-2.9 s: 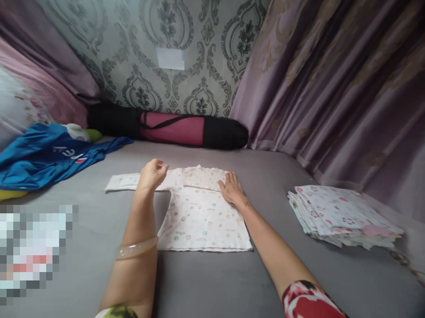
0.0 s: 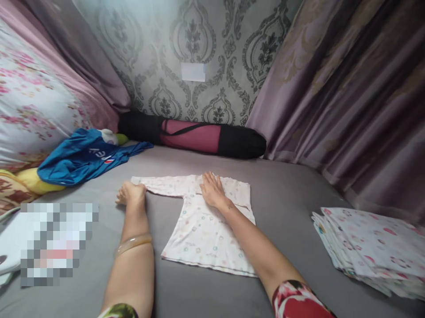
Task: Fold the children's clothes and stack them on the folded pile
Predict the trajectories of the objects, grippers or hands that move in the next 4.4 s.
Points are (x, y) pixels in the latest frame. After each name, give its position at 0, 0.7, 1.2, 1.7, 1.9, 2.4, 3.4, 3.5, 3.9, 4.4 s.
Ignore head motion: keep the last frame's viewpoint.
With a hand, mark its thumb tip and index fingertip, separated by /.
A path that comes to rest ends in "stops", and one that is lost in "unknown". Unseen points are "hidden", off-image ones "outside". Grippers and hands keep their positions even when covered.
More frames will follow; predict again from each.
left hand: (144, 187)/(137, 184) (152, 157)/(149, 155) (204, 158)/(202, 157) (192, 177)/(192, 168) (193, 187)/(195, 173) (203, 186)/(199, 176) (190, 174)/(181, 166) (188, 173)/(179, 166) (185, 173)/(179, 166) (182, 174)/(178, 167)
right hand: (202, 185)/(203, 176) (184, 190)/(191, 176) (220, 174)/(210, 180) (228, 177)/(226, 180) (231, 177)/(230, 179) (234, 188)/(234, 178) (221, 184)/(229, 178) (220, 184)/(228, 178) (211, 183)/(214, 173) (202, 183)/(206, 173)

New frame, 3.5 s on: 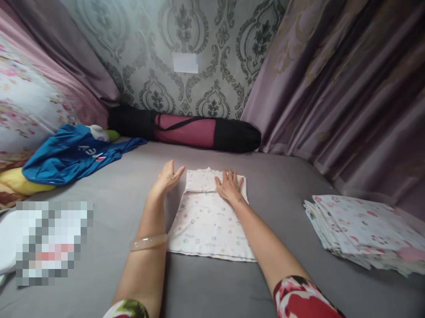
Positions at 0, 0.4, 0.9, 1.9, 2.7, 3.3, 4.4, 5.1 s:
left hand: (184, 168)/(175, 161) (181, 168)/(175, 162) (179, 169)/(174, 163) (201, 184)/(201, 178) (201, 198)/(199, 185) (209, 242)/(213, 218) (159, 255)/(172, 248) (159, 254)/(172, 251)
right hand: (217, 178)/(225, 172) (207, 177)/(210, 168) (199, 177)/(202, 168) (217, 180)/(222, 173) (233, 198)/(232, 185) (224, 234)/(218, 214) (265, 269)/(252, 257) (271, 257)/(252, 246)

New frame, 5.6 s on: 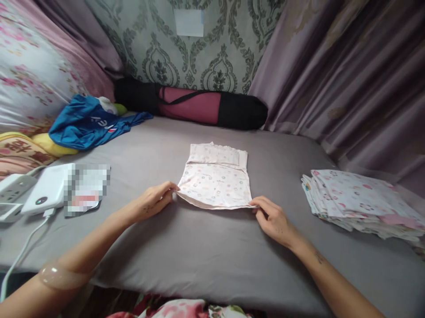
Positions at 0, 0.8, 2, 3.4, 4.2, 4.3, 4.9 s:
white patterned baby shirt: (216, 177) (218, 167) (218, 160) stops
left hand: (171, 194)/(177, 191) (180, 176)/(180, 176) (194, 144)/(191, 148) (218, 156)/(216, 149) (208, 155)/(204, 148) (208, 155)/(205, 148) (199, 151)/(197, 145)
right hand: (258, 209)/(248, 206) (255, 189)/(252, 187) (247, 152)/(248, 156) (223, 156)/(226, 147) (229, 158)/(232, 150) (229, 158)/(232, 149) (236, 157)/(241, 151)

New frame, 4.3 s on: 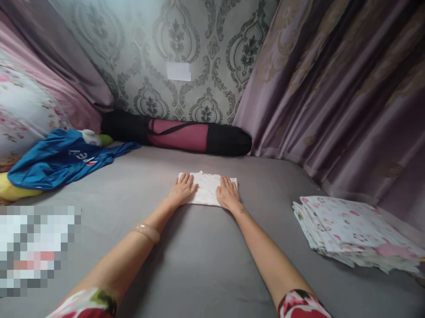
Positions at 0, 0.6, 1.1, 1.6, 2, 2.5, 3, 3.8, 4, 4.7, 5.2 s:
white patterned baby shirt: (207, 189) (207, 189) (205, 189) (207, 191) (208, 191) (206, 189) (207, 190) (214, 176) (214, 196) (208, 226) (207, 222)
left hand: (197, 185)/(193, 177) (187, 182)/(185, 175) (186, 188)/(186, 180) (172, 179)/(174, 173) (173, 179)/(176, 173) (182, 177)/(182, 173) (188, 177)/(187, 174) (185, 166)/(187, 156) (181, 194)/(183, 189) (162, 247)/(174, 242) (205, 224)/(207, 206)
right hand: (219, 187)/(222, 178) (226, 186)/(230, 179) (208, 187)/(211, 178) (190, 185)/(194, 176) (176, 184)/(180, 175) (226, 179)/(225, 176) (233, 183)/(232, 180) (248, 178)/(246, 170) (252, 205)/(247, 196) (259, 255)/(240, 248) (208, 224)/(208, 205)

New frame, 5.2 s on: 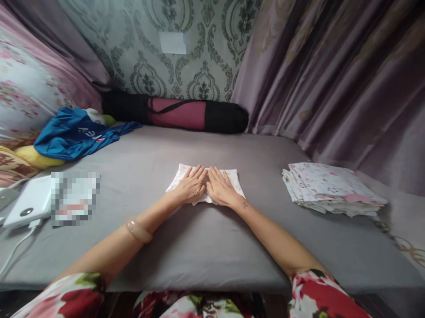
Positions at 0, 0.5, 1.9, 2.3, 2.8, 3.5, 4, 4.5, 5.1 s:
white patterned baby shirt: (207, 184) (207, 185) (208, 186) (206, 185) (206, 185) (207, 185) (207, 185) (205, 186) (214, 180)
left hand: (205, 185)/(206, 172) (203, 181)/(204, 172) (184, 180)/(184, 170) (202, 182)/(204, 172) (200, 180)/(199, 171) (189, 178)/(188, 169) (181, 176)/(175, 172) (178, 180)/(174, 185) (204, 163)/(200, 156)
right hand: (208, 184)/(207, 172) (209, 183)/(210, 172) (194, 187)/(196, 174) (205, 182)/(206, 171) (212, 182)/(213, 172) (225, 181)/(227, 171) (236, 181)/(234, 173) (236, 184)/(238, 191) (245, 180)/(245, 184)

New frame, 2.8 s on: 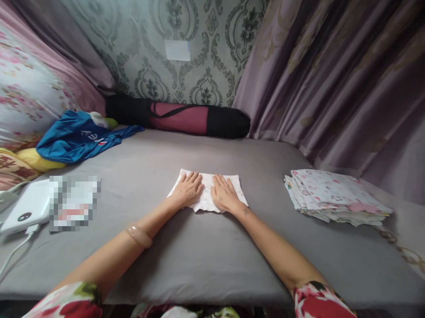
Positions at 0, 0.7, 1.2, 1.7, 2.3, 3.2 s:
white patterned baby shirt: (208, 191) (208, 191) (209, 191) (207, 192) (216, 186) (354, 185)
left hand: (202, 186)/(201, 177) (190, 184)/(189, 174) (182, 182)/(176, 177) (179, 186)/(175, 190) (207, 169)/(202, 161) (333, 171)/(332, 162)
right hand: (214, 188)/(215, 177) (227, 187)/(229, 177) (238, 187)/(236, 179) (238, 190)/(240, 198) (247, 187)/(248, 191) (404, 187)/(392, 184)

